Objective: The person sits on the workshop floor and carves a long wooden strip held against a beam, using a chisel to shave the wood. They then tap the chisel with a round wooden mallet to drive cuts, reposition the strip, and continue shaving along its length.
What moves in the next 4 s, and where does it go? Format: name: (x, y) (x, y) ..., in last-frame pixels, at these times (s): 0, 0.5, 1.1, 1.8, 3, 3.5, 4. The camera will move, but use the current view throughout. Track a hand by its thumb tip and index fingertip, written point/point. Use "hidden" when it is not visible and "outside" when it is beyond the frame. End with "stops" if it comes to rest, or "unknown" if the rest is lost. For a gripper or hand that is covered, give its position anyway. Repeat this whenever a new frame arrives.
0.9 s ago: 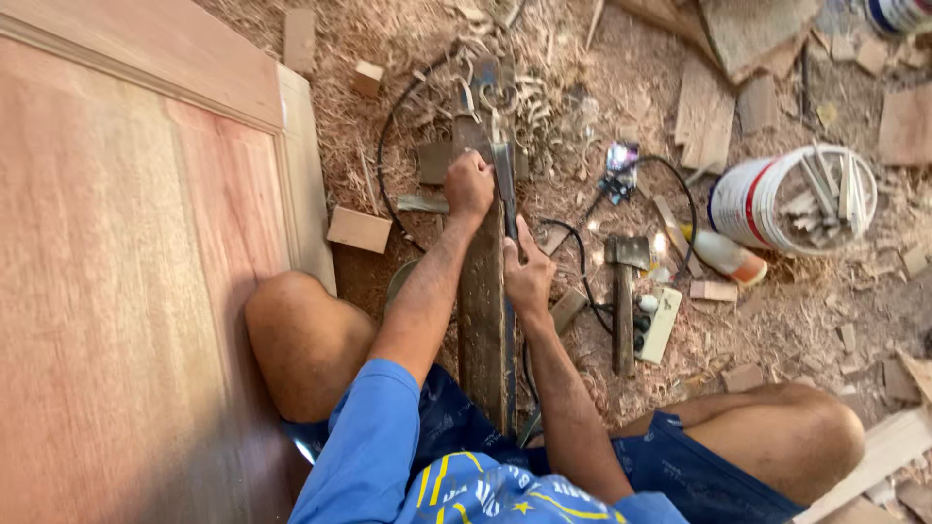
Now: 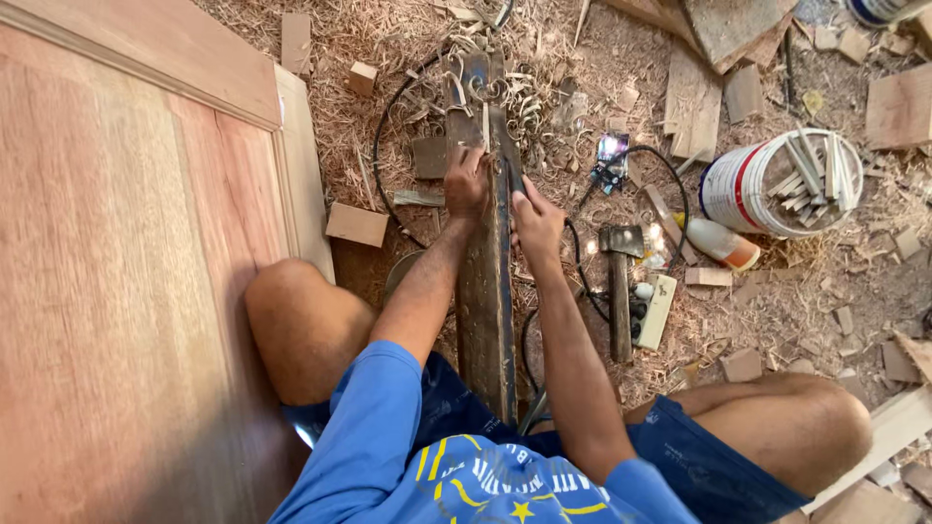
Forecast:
metal chisel with dark handle: (514, 169) (498, 183) (501, 199) (497, 181) (510, 181) (496, 214) (496, 198)
left hand: (495, 149)/(488, 148) (480, 158)/(479, 161) (481, 162)/(473, 169) (482, 164)/(474, 170) (488, 155)/(481, 159) (472, 161)/(473, 164) (474, 154)/(471, 159)
right hand: (516, 196)/(522, 174) (502, 224)/(514, 199) (500, 247)/(513, 222) (498, 225)/(512, 201) (515, 221)/(526, 201) (498, 251)/(513, 226) (496, 242)/(511, 218)

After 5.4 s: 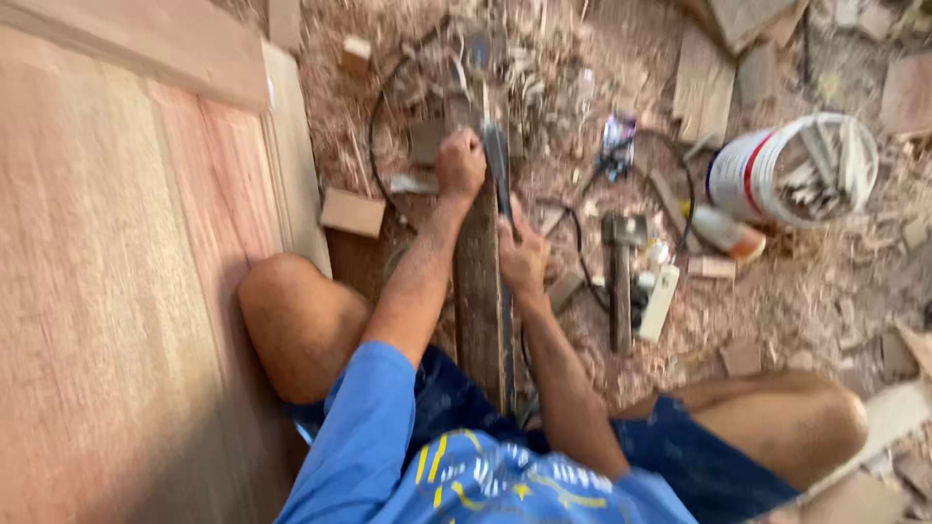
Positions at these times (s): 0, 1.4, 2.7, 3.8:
metal chisel with dark handle: (502, 183) (499, 159) (496, 145) hidden
thin pale wooden strip: (485, 114) (483, 121) (481, 123) (586, 191)
left hand: (481, 145)/(476, 150) (484, 142)/(479, 143) (483, 144)/(474, 150) (557, 203)/(555, 218)
right hand: (503, 213)/(514, 186) (499, 194)/(512, 171) (498, 190)/(509, 165) (575, 194)/(581, 176)

